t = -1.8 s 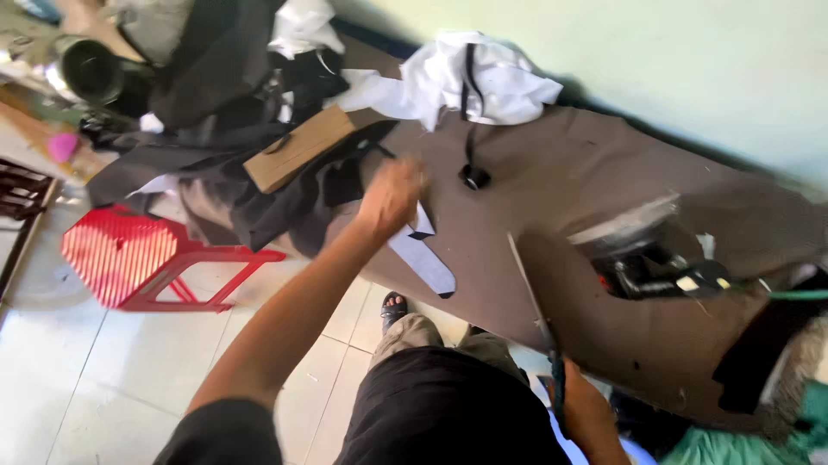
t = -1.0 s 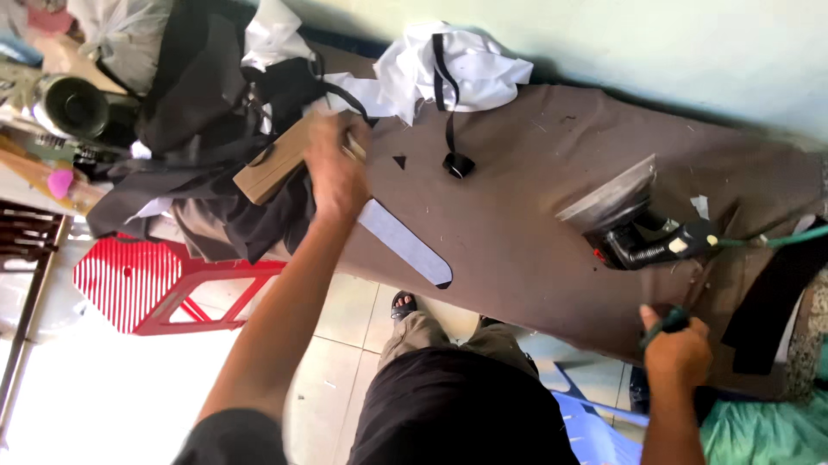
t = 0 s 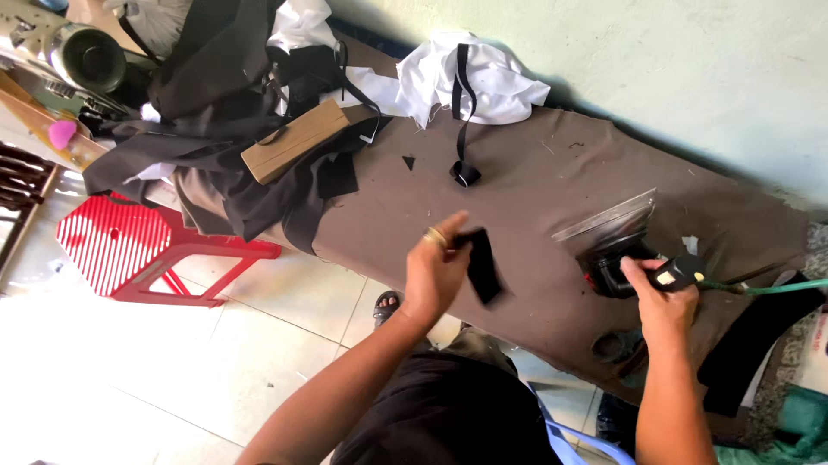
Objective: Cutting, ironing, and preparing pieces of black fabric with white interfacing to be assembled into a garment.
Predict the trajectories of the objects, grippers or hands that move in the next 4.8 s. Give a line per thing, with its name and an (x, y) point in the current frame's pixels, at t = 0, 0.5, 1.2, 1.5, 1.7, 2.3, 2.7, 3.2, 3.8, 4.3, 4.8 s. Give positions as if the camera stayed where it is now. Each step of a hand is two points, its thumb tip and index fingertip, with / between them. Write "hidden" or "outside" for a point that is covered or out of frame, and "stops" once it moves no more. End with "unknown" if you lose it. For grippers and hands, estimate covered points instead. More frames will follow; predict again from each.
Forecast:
steam iron with green hose: (618, 248) (507, 290) (410, 237) (434, 245) (424, 247) (469, 260) (516, 279) (591, 194) (594, 202) (576, 200) (436, 249)
wooden block: (296, 142) (296, 142) (296, 130) (293, 136) (272, 103) (368, 177) (401, 228) (505, 281) (435, 250) (424, 238) (327, 201)
rounded black fabric strip with white interfacing: (480, 262) (441, 250) stops
left hand: (464, 249)/(461, 219) (357, 276)/(340, 255) (315, 154)/(299, 117) (309, 161)/(297, 123) (292, 144)/(265, 108) (374, 210)/(365, 173) (398, 254)/(420, 218) (497, 303)/(522, 277) (426, 264)/(442, 236) (425, 258)/(430, 229) (352, 220)/(321, 187)
right hand: (626, 263)/(631, 268) (492, 279)/(518, 280) (384, 216)/(410, 218) (413, 231)/(439, 231) (400, 235)/(425, 235) (452, 254)/(474, 247) (504, 278)/(520, 275) (592, 219)/(601, 219) (603, 226)/(611, 227) (566, 234)/(582, 236) (406, 238)/(446, 239)

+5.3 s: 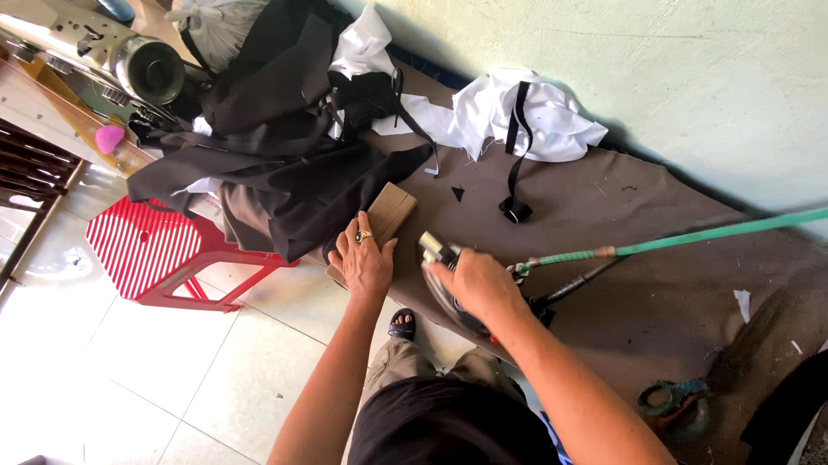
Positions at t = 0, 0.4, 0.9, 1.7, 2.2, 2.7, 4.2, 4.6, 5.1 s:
steam iron with green hose: (459, 287) (500, 295) (587, 305) (665, 277) stops
wooden block: (375, 230) (401, 240) (472, 285) (446, 272) (569, 346) (445, 281) (639, 355) (632, 346) (617, 347)
rounded black fabric strip with white interfacing: (551, 332) (551, 332) (551, 332) (551, 332) (551, 332) (551, 332) (547, 329) (619, 357) (678, 364)
left hand: (395, 243)/(361, 214) (409, 263)/(398, 221) (468, 310)/(492, 272) (444, 296)/(458, 260) (558, 368)/(587, 340) (440, 302)/(461, 264) (459, 287)/(475, 279) (505, 312)/(520, 302) (538, 311)/(531, 286)
right hand: (425, 267)/(462, 274) (473, 275)/(510, 284) (565, 290)/(589, 299) (662, 292)/(673, 288) (653, 304)/(668, 288) (633, 344)/(644, 334) (609, 359)/(621, 337) (607, 353)/(634, 329) (526, 356)/(544, 327)

